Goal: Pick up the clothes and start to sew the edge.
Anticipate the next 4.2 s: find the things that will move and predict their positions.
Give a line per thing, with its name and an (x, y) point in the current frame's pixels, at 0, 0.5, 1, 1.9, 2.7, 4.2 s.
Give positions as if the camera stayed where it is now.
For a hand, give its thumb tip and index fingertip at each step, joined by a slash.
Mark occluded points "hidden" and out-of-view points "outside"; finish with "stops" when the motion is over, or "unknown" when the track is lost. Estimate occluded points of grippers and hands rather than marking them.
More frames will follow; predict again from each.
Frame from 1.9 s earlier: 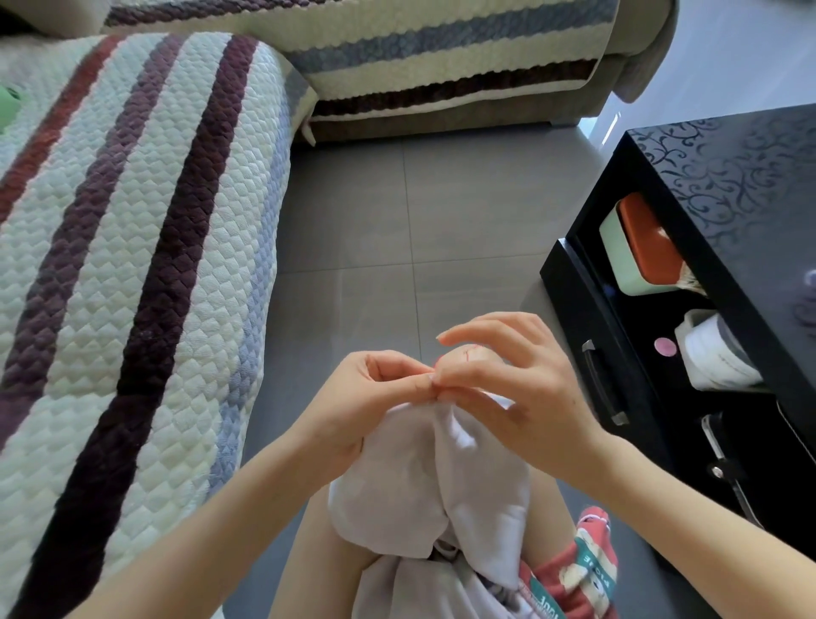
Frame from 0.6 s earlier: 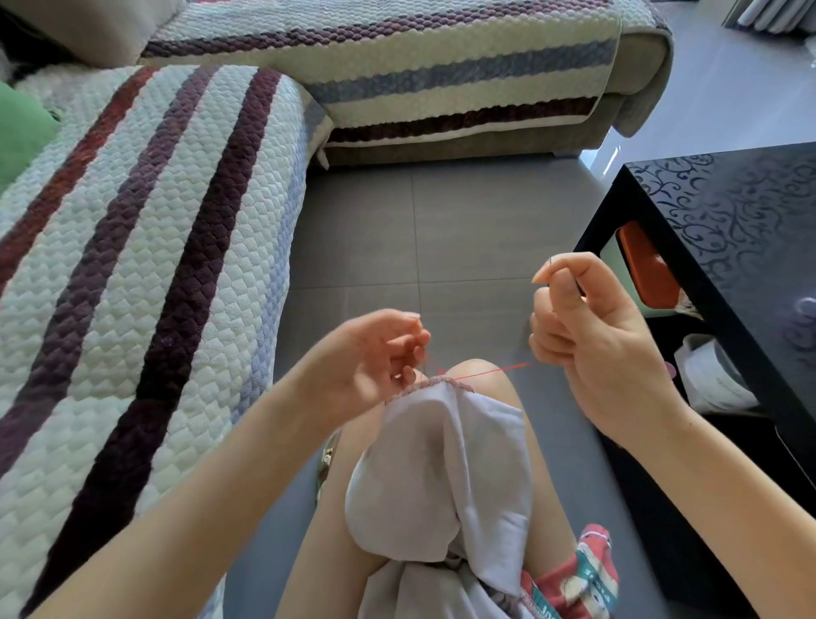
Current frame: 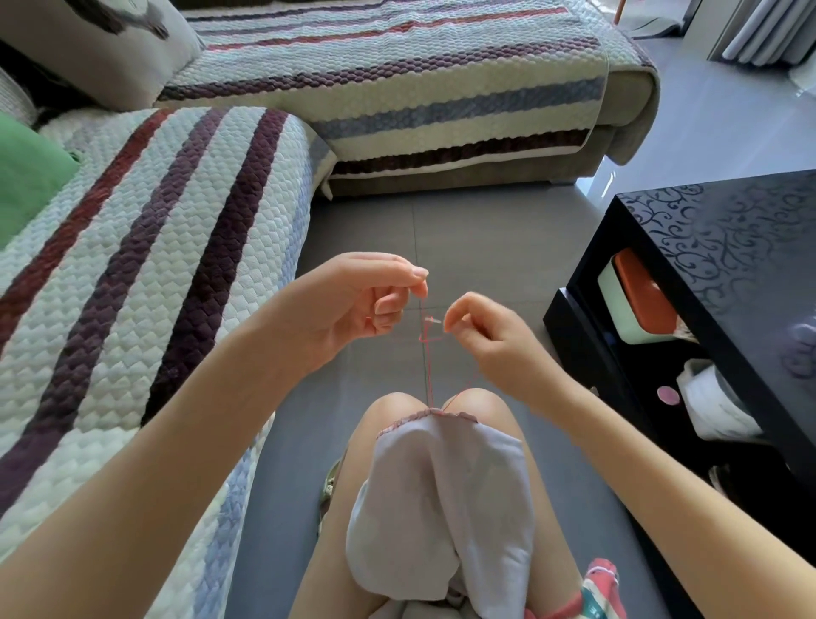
light grey garment: (442, 517) (442, 517) (431, 525) (435, 528) (432, 556) (434, 536)
sewing needle with red thread: (436, 322) (437, 346) (476, 287) (480, 407) (492, 384) (449, 434)
left hand: (426, 280)/(427, 301) (418, 285)/(408, 297) (460, 422)/(433, 427) (434, 439)/(436, 441) (457, 456)/(451, 454) (431, 452)/(436, 447)
right hand: (457, 326)/(446, 335) (444, 362)/(428, 310) (482, 316)/(474, 320) (473, 404)/(458, 390) (481, 378)/(491, 382) (455, 423)/(452, 435)

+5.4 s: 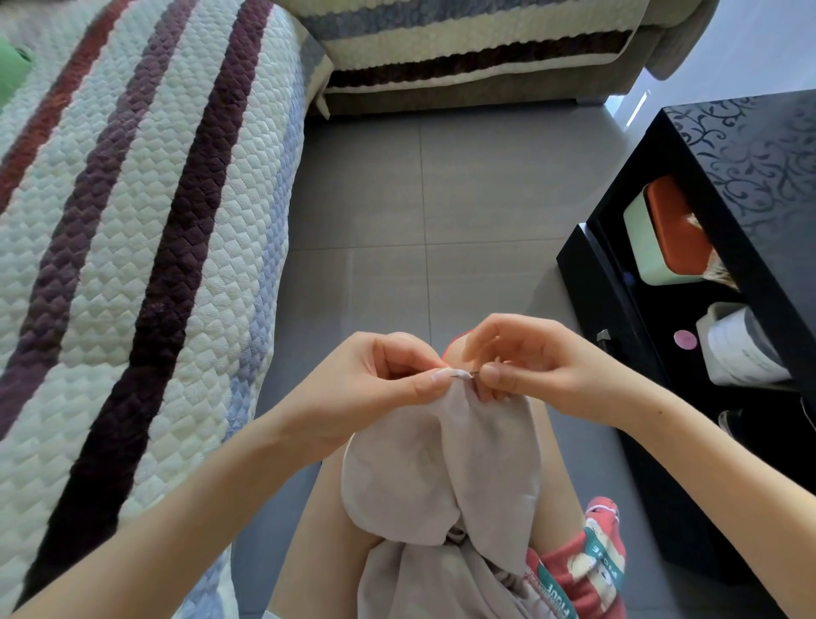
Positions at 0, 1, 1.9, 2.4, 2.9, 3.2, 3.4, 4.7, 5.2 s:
light grey garment: (444, 495) (451, 524) (455, 509) (458, 487) (458, 487) (458, 487) (458, 487) (454, 501) (457, 509)
sewing needle with red thread: (473, 373) (451, 379) (575, 276) (492, 259) (450, 283) (433, 278) (442, 266) (548, 221) (475, 366)
left hand: (448, 380)/(452, 387) (481, 378)/(465, 362) (445, 347)/(450, 363) (415, 273)/(405, 269) (413, 212)/(436, 227) (407, 204)/(430, 215) (412, 213)/(423, 212) (463, 387)/(449, 394) (474, 394)/(467, 394)
right hand: (471, 367)/(467, 370) (467, 354)/(454, 366) (555, 295)/(554, 310) (506, 267)/(510, 288) (469, 282)/(475, 297) (449, 282)/(454, 294) (442, 286)/(434, 252) (552, 215)/(544, 215) (471, 361)/(479, 372)

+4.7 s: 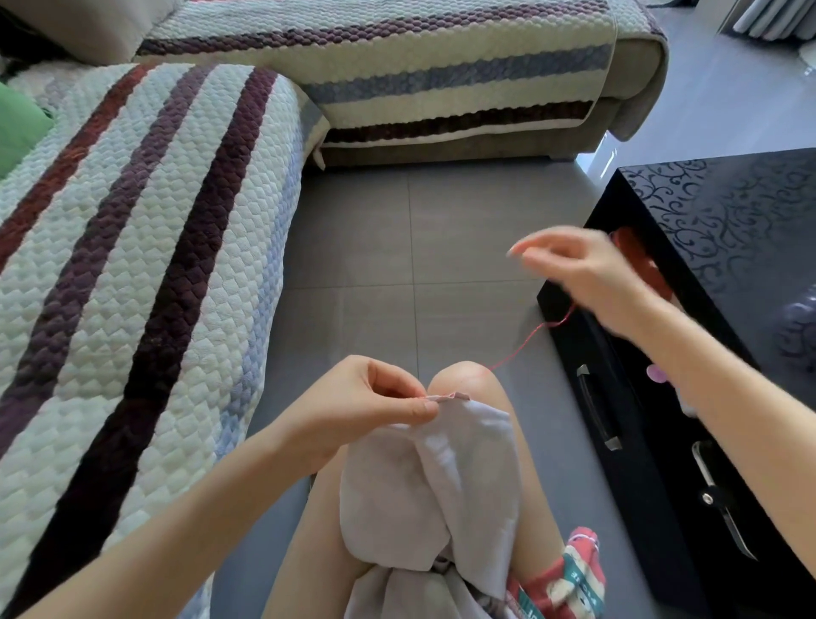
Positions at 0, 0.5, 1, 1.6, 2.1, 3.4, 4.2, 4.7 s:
light grey garment: (431, 508) (432, 512) (430, 518) (429, 514) (446, 529) (423, 506) (407, 507) (405, 506)
sewing needle with red thread: (516, 264) (454, 392) (458, 337) (474, 392) (550, 419) (443, 425) stops
left hand: (442, 410)/(431, 418) (451, 416)/(445, 417) (455, 424)/(448, 426) (434, 421)/(436, 419) (440, 453)/(432, 444) (435, 447)/(433, 439) (429, 440)/(431, 435) (428, 433)/(433, 432)
right hand: (520, 259)/(513, 259) (450, 388)/(457, 397) (451, 329)/(454, 339) (466, 420)/(492, 430) (504, 496)/(526, 467) (467, 424)/(457, 430) (452, 422)/(448, 432) (439, 427)/(438, 432)

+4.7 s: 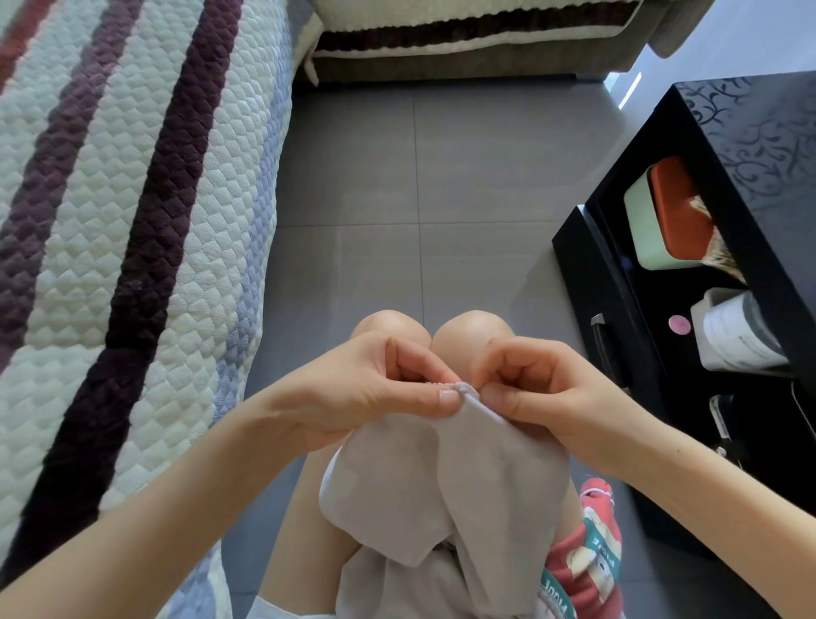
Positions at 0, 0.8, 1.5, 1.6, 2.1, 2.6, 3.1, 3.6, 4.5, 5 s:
light grey garment: (446, 504) (455, 527) (460, 575) (458, 573) (467, 564) (469, 534) (469, 514) (469, 514) (466, 514) (473, 519)
sewing needle with red thread: (474, 391) (479, 378) (478, 394) (486, 402) (605, 262) (608, 269) (574, 282) (482, 290) (613, 183) (571, 221)
left hand: (461, 405)/(471, 406) (484, 400)/(484, 395) (488, 380)/(496, 404) (482, 382)/(493, 407) (472, 336)/(451, 327) (467, 375)/(479, 367) (451, 253)/(438, 271) (483, 226)/(474, 232) (504, 373)/(456, 390) (488, 391)/(467, 392)
right hand: (473, 396)/(474, 404) (489, 381)/(474, 366) (508, 392)/(490, 400) (532, 378)/(509, 390) (602, 263)/(590, 297) (612, 288)/(588, 313) (585, 302)/(556, 320) (497, 296)/(500, 313) (625, 175)/(623, 183) (575, 223)/(569, 224)

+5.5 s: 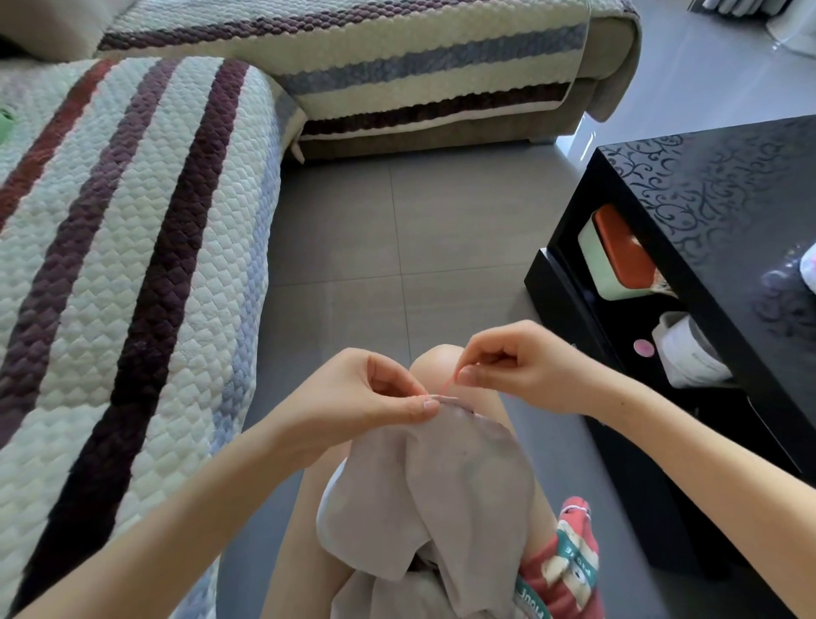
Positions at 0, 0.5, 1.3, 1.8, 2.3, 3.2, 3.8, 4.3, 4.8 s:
light grey garment: (427, 508) (430, 518) (427, 505) (427, 502) (427, 501) (427, 506) (426, 527) (426, 512) (430, 483)
sewing needle with red thread: (456, 382) (481, 326) (443, 388) (448, 399) (448, 401) (443, 388) (439, 404) (536, 296) (504, 306)
left hand: (448, 412)/(436, 413) (472, 428)/(455, 423) (431, 418)/(439, 422) (438, 413)/(442, 414) (444, 413)/(443, 414) (439, 392)/(450, 401) (444, 398)/(445, 411) (420, 367)/(423, 379) (428, 336)/(424, 328)
right hand: (456, 377)/(457, 386) (480, 315)/(486, 326) (454, 382)/(455, 390) (449, 392)/(452, 400) (448, 395)/(448, 403) (457, 379)/(441, 380) (452, 387)/(432, 397) (525, 320)/(521, 332) (503, 313)/(506, 329)

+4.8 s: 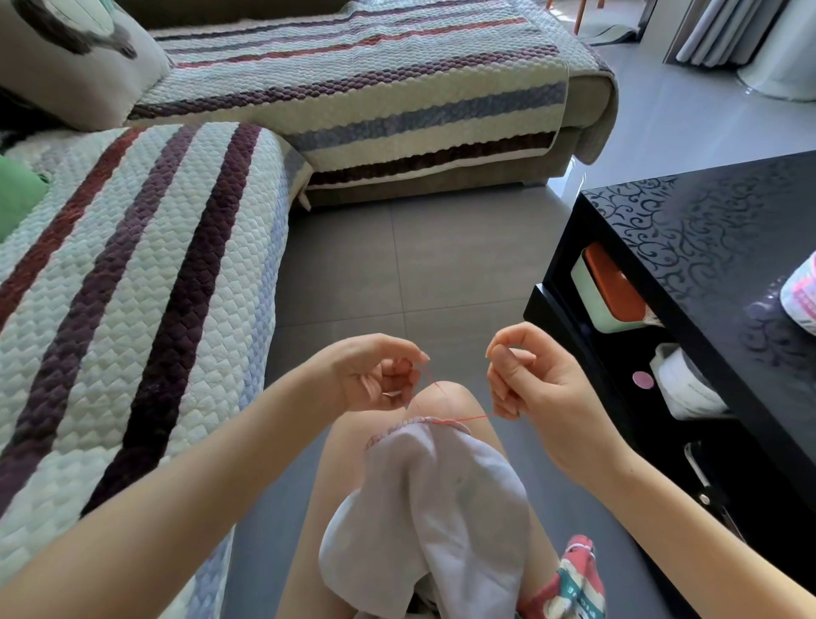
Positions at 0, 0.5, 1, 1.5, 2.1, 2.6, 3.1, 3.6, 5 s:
light grey garment: (427, 521) (427, 521) (427, 521) (426, 528) (420, 530) (419, 542) (418, 549) (419, 544) (422, 540)
sewing needle with red thread: (491, 342) (430, 353) (427, 346) (511, 287) (487, 348) (450, 389) (461, 332) (435, 423) (447, 424)
left hand: (424, 371)/(420, 363) (434, 323)/(424, 330) (419, 322)/(414, 326) (448, 424)/(438, 435) (427, 438)/(419, 444) (440, 445)/(430, 443) (442, 453)/(434, 449) (431, 447)/(433, 448) (441, 426)/(450, 437)
right hand: (490, 348)/(494, 363) (448, 362)/(443, 372) (429, 361)/(422, 338) (518, 281)/(506, 291) (478, 351)/(467, 349) (449, 387)/(449, 396) (461, 321)/(458, 332) (446, 412)/(447, 425) (446, 422)/(442, 430)

